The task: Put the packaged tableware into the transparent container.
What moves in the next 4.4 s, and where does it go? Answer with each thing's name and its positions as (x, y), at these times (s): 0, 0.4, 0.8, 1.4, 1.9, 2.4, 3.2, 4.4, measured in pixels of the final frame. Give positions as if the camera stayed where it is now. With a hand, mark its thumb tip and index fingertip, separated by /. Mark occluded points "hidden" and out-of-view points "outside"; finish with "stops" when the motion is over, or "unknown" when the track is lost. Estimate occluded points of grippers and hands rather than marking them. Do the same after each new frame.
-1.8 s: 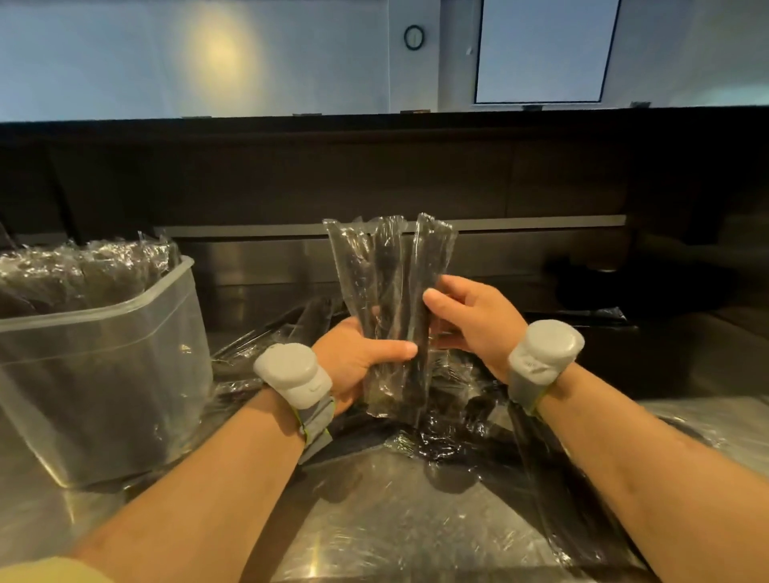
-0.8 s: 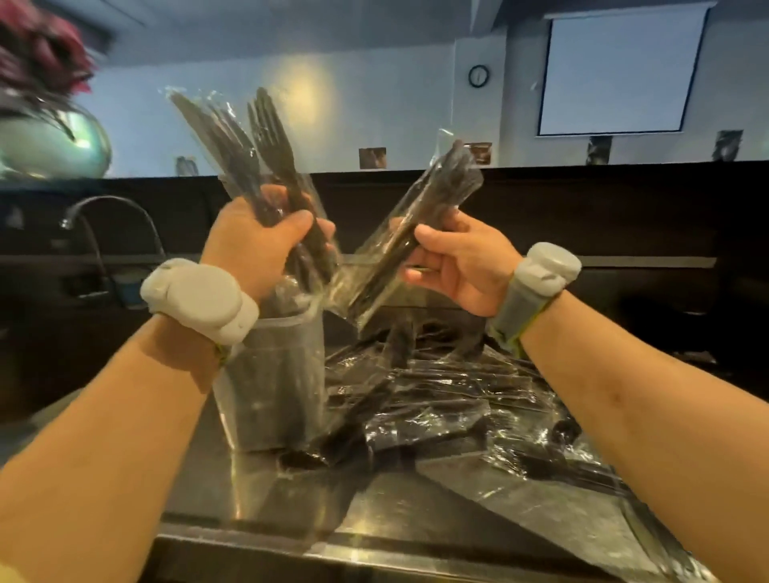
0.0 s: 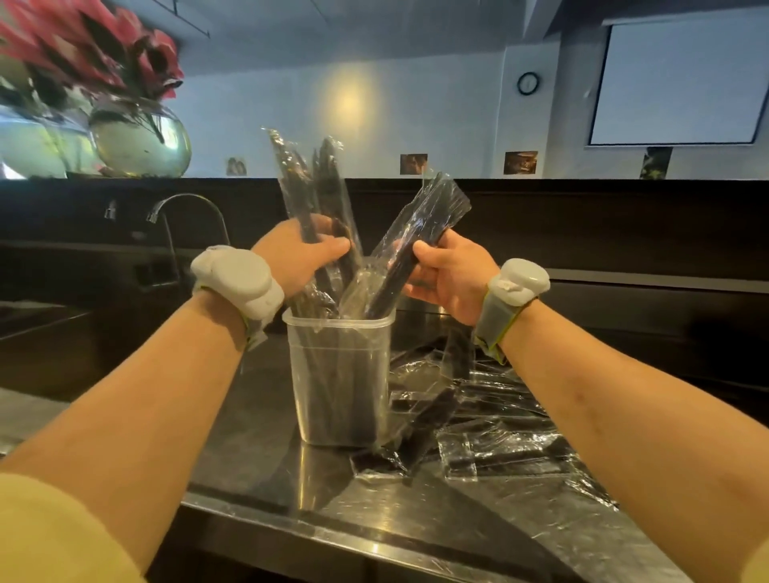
transparent plastic container: (341, 376) (341, 376) (341, 376) (341, 376) (341, 376) (352, 377) (331, 371) (328, 365)
wrapped black knife and fork sets: (315, 222) (355, 218) (344, 228) (327, 204) (363, 137) (458, 211) (359, 252) hidden
bunch of wrapped black cutlery: (408, 250) (394, 260) (389, 263) (372, 280) hidden hidden hidden hidden
left hand: (350, 236)/(351, 236) (372, 242)/(370, 231) (384, 298)/(372, 298) (357, 266)/(355, 281) (371, 186)/(401, 196) (381, 298)/(341, 273) (307, 272)/(311, 260) (553, 481)/(529, 396)
right hand: (410, 246)/(399, 233) (387, 272)/(380, 250) (382, 282)/(375, 261) (382, 232)/(376, 213) (389, 199)/(377, 186) (478, 182)/(475, 176) (348, 238)/(349, 227) (580, 461)/(558, 404)

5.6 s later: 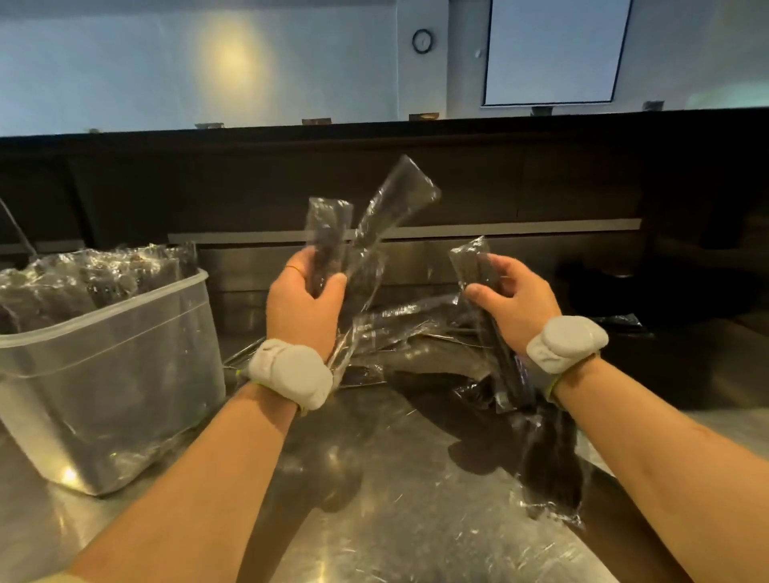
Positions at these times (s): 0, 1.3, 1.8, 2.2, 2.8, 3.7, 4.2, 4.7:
bunch of wrapped black cutlery: (348, 270) (391, 332) (364, 294) (375, 330) (366, 317) (225, 231) outside outside
bunch of wrapped black cutlery: (495, 322) (451, 278) (492, 277) (434, 319) (442, 305) (364, 241) (217, 209) (145, 206)
left hand: (342, 267)/(336, 238) (423, 339)/(399, 298) (398, 298)/(382, 289) (400, 335)/(405, 315) (397, 303)/(389, 299) (261, 227)/(272, 263) (12, 203)/(64, 251) outside
right hand: (467, 283)/(476, 251) (438, 281)/(436, 250) (495, 236)/(482, 241) (426, 288)/(420, 287) (433, 280)/(422, 278) (335, 233)/(331, 231) (205, 182)/(184, 205) (121, 160)/(147, 201)

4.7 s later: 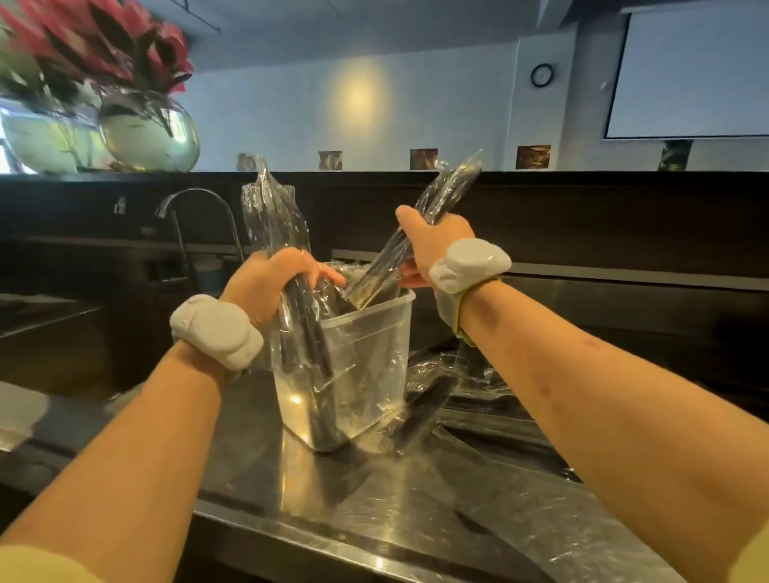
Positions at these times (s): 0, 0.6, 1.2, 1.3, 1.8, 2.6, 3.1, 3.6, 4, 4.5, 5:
transparent plastic container: (346, 370) (359, 373) (362, 383) stops
bunch of wrapped black cutlery: (292, 276) (294, 278) (287, 272) (288, 272) (291, 273) (440, 312) (478, 397) (488, 412) (498, 407) (481, 367) (493, 363)
bunch of wrapped black cutlery: (411, 238) (412, 231) (405, 228) (391, 230) (366, 292) hidden hidden hidden hidden hidden hidden
left hand: (319, 265)/(312, 291) (320, 259)/(319, 288) (313, 250)/(312, 276) (312, 248)/(314, 276) (316, 252)/(325, 273) (478, 309)/(487, 288) (508, 387)/(498, 384) (521, 430)/(535, 423) (530, 387)/(515, 383) (486, 359)/(505, 353) (510, 342)/(496, 332)
right hand: (395, 202)/(402, 233) (397, 192)/(400, 222) (385, 192)/(388, 215) (363, 212)/(369, 232) (334, 256)/(337, 243) (451, 262)/(426, 271) (514, 342)/(499, 328) (485, 354)/(477, 341) (495, 341)/(494, 325) (566, 295)/(546, 309) (531, 292)/(542, 306)

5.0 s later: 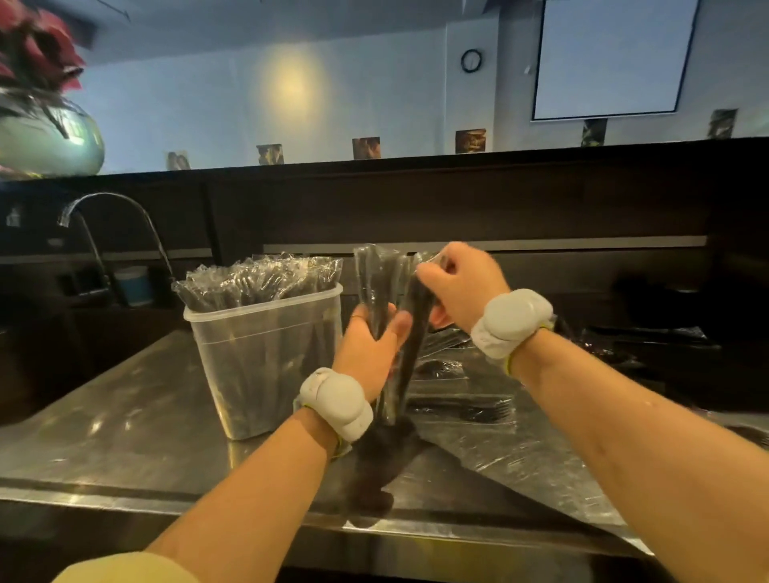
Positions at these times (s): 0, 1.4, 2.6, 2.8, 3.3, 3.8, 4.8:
bunch of wrapped black cutlery: (394, 331) (335, 234) (283, 265) (283, 278) hidden hidden hidden
wrapped black knife and fork set: hidden hidden hidden hidden hidden (359, 395) (429, 453)
left hand: (406, 310)/(397, 303) (272, 264)/(267, 256) (244, 254)/(256, 266) (239, 244)/(248, 262) (239, 230)/(255, 250) (377, 282)/(394, 274) (475, 399)/(470, 371)
right hand: (419, 264)/(430, 275) (356, 180)/(359, 184) (252, 235)/(261, 241) (259, 281)/(276, 287) (250, 271)/(235, 266) (403, 303)/(396, 305) (610, 408)/(562, 400)

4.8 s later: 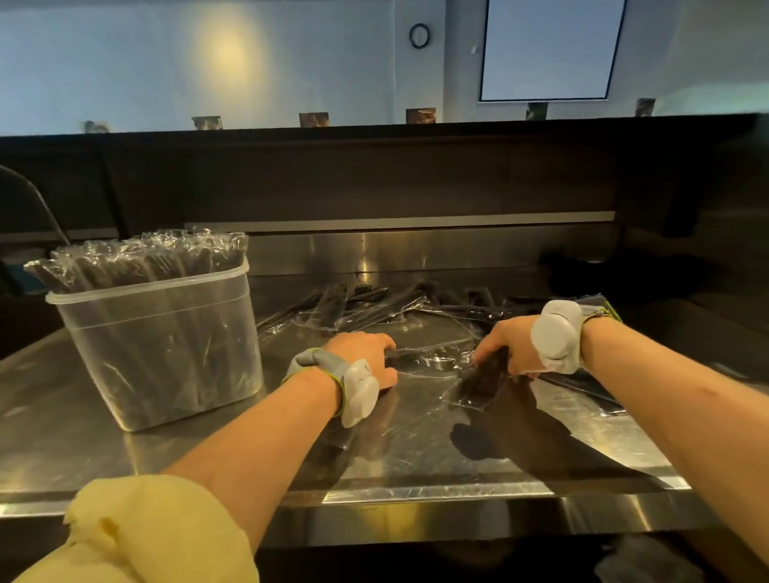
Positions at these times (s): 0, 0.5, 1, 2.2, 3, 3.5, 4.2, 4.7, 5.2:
wrapped black knife and fork set: (348, 427) (336, 398) (366, 367) (388, 283) (363, 292) (337, 279) (321, 245) (130, 191) (90, 148)
bunch of wrapped black cutlery: (487, 375) (479, 297) (409, 263) (423, 283) (409, 306) (430, 268) (410, 263) (291, 186) (247, 187)
left hand: (394, 371)/(393, 344) (387, 316)/(396, 293) (397, 282)/(388, 271) (401, 300)/(401, 267) (378, 283)/(385, 279) (357, 267)/(364, 271) (333, 241)/(345, 232) (155, 175)/(154, 162) (127, 159)/(110, 136)
right hand: (515, 370)/(476, 366) (463, 282)/(470, 286) (386, 252)/(388, 260) (390, 266)/(390, 277) (384, 288)/(382, 286) (419, 248)/(414, 262) (393, 269)/(389, 260) (284, 183)/(271, 177) (246, 180)/(226, 174)

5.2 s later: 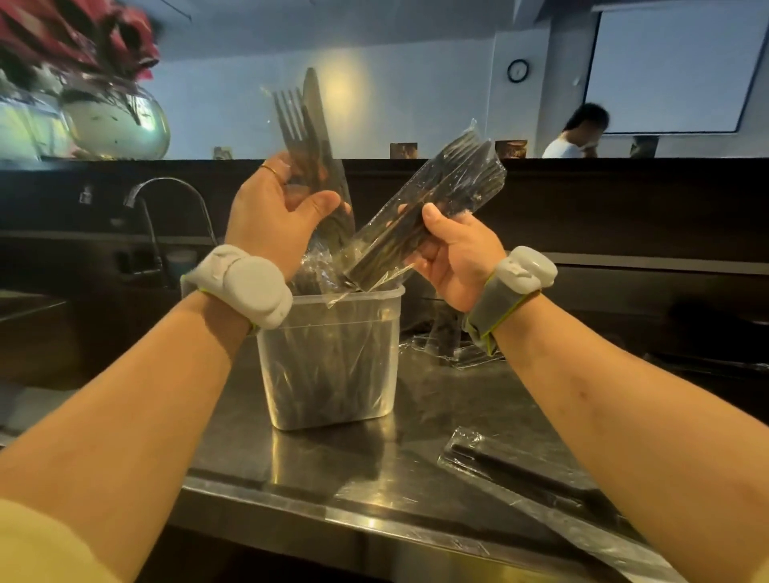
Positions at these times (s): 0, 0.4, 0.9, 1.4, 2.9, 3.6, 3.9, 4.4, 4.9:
wrapped black knife and fork set: (315, 174) (340, 188) (350, 238) hidden hidden hidden hidden hidden hidden
bunch of wrapped black cutlery: (421, 214) (429, 212) (420, 217) (463, 224) (370, 250) hidden hidden hidden hidden
wrapped black knife and fork set: (547, 495) (547, 495) (547, 495) (547, 495) (547, 495) (542, 482) (543, 433) (506, 336) (493, 374)
left hand: (337, 185)/(323, 164) (355, 204)/(351, 195) (363, 228)/(344, 204) (394, 255)/(351, 264) (360, 190)/(373, 176) (496, 327)/(504, 306) (565, 452)/(558, 414) (505, 343)/(504, 335) (517, 379)/(494, 370)
right hand: (421, 207)/(405, 201) (425, 207)/(416, 204) (419, 210)/(407, 208) (464, 213)/(451, 216) (359, 269)/(356, 279) (491, 466)/(499, 448) (556, 465)/(549, 447) (604, 392)/(617, 359) (620, 410)/(599, 407)

